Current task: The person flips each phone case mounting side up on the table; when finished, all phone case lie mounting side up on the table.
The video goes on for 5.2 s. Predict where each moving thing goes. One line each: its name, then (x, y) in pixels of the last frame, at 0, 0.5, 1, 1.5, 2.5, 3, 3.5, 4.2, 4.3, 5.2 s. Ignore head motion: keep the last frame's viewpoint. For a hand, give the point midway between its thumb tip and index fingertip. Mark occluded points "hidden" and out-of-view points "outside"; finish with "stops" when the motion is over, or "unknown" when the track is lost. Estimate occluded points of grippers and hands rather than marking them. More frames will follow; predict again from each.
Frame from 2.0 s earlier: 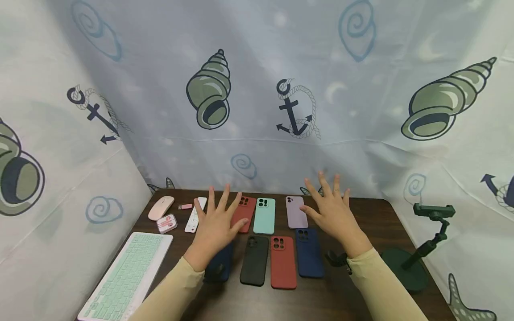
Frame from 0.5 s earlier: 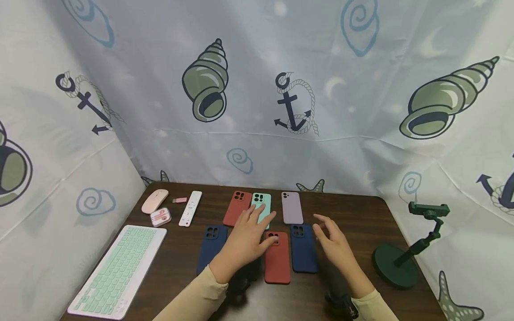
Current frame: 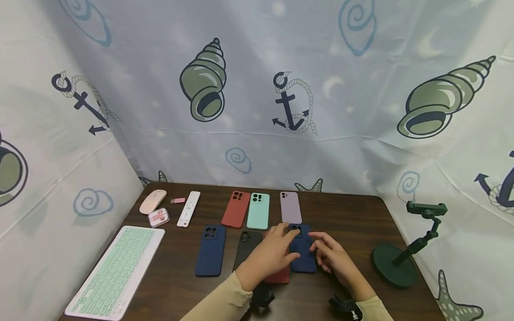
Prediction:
left hand: (293, 241) (297, 258) (296, 264) (296, 264) (305, 252) (306, 249) (305, 248) (302, 250) (301, 250) (294, 252)
right hand: (306, 236) (307, 240) (307, 240) (308, 240) (309, 240) (307, 241) (303, 243) (302, 244) (301, 246) (307, 247)

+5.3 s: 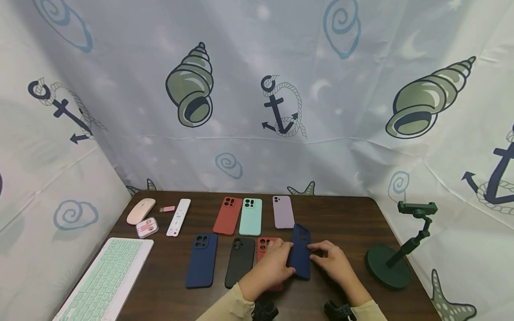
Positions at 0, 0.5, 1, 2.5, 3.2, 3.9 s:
left hand: (288, 257) (289, 261) (290, 262) (265, 250) (265, 254) (268, 255)
right hand: (302, 251) (305, 250) (307, 247) (272, 262) (270, 263) (273, 258)

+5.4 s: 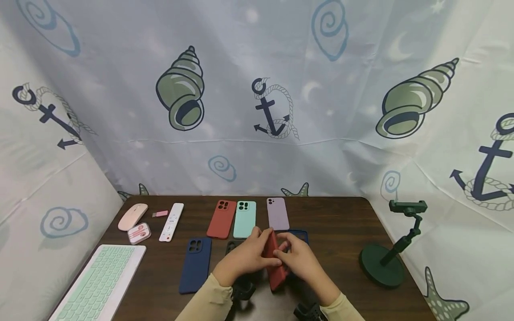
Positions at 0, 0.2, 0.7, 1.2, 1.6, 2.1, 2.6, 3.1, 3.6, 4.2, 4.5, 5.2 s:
left hand: (271, 243) (271, 242) (268, 243) (260, 245) (253, 247) (253, 253) (256, 251) (242, 243) (225, 250) (225, 253) (226, 253) (230, 253)
right hand: (268, 243) (267, 243) (267, 246) (264, 260) (266, 258) (271, 257) (270, 253) (243, 263) (236, 265) stops

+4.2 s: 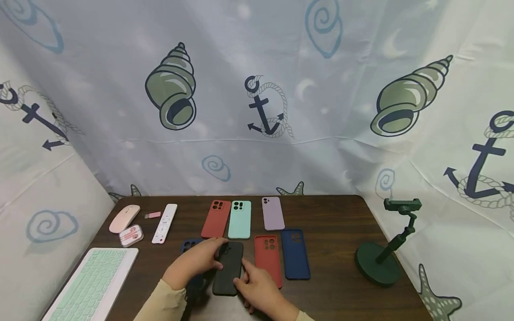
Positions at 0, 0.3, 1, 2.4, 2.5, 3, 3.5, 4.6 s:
left hand: (220, 254) (221, 254) (225, 254) (228, 241) (228, 240) (225, 240) (223, 239) (215, 251)
right hand: (230, 269) (230, 268) (230, 267) (223, 268) (223, 269) (219, 275) stops

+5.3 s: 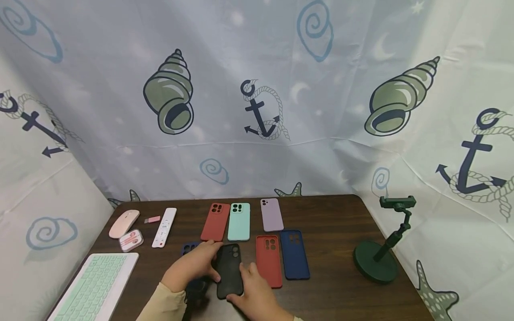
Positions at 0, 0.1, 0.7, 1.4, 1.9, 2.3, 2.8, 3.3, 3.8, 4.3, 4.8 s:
left hand: (217, 261) (217, 260) (217, 254) (185, 245) (185, 249) (184, 251) stops
right hand: (225, 279) (226, 279) (228, 273) (202, 270) (200, 269) (197, 275) stops

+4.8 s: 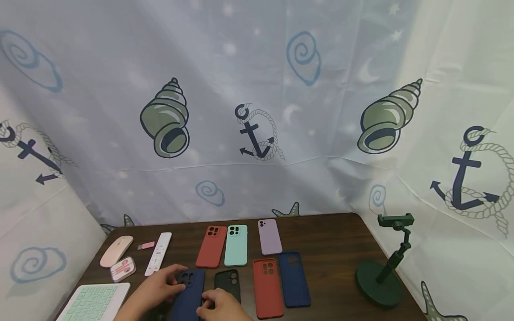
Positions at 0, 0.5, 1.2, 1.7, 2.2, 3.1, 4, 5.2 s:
navy blue phone case: (187, 298) (188, 295) (186, 297) (187, 298) (186, 301) (183, 308) stops
left hand: (180, 278) (183, 269) (182, 270) (180, 271) (179, 275) (174, 283) (200, 245) (201, 251)
right hand: (191, 304) (188, 298) (182, 309) (185, 317) (187, 317) (186, 311) (211, 250) (209, 260)

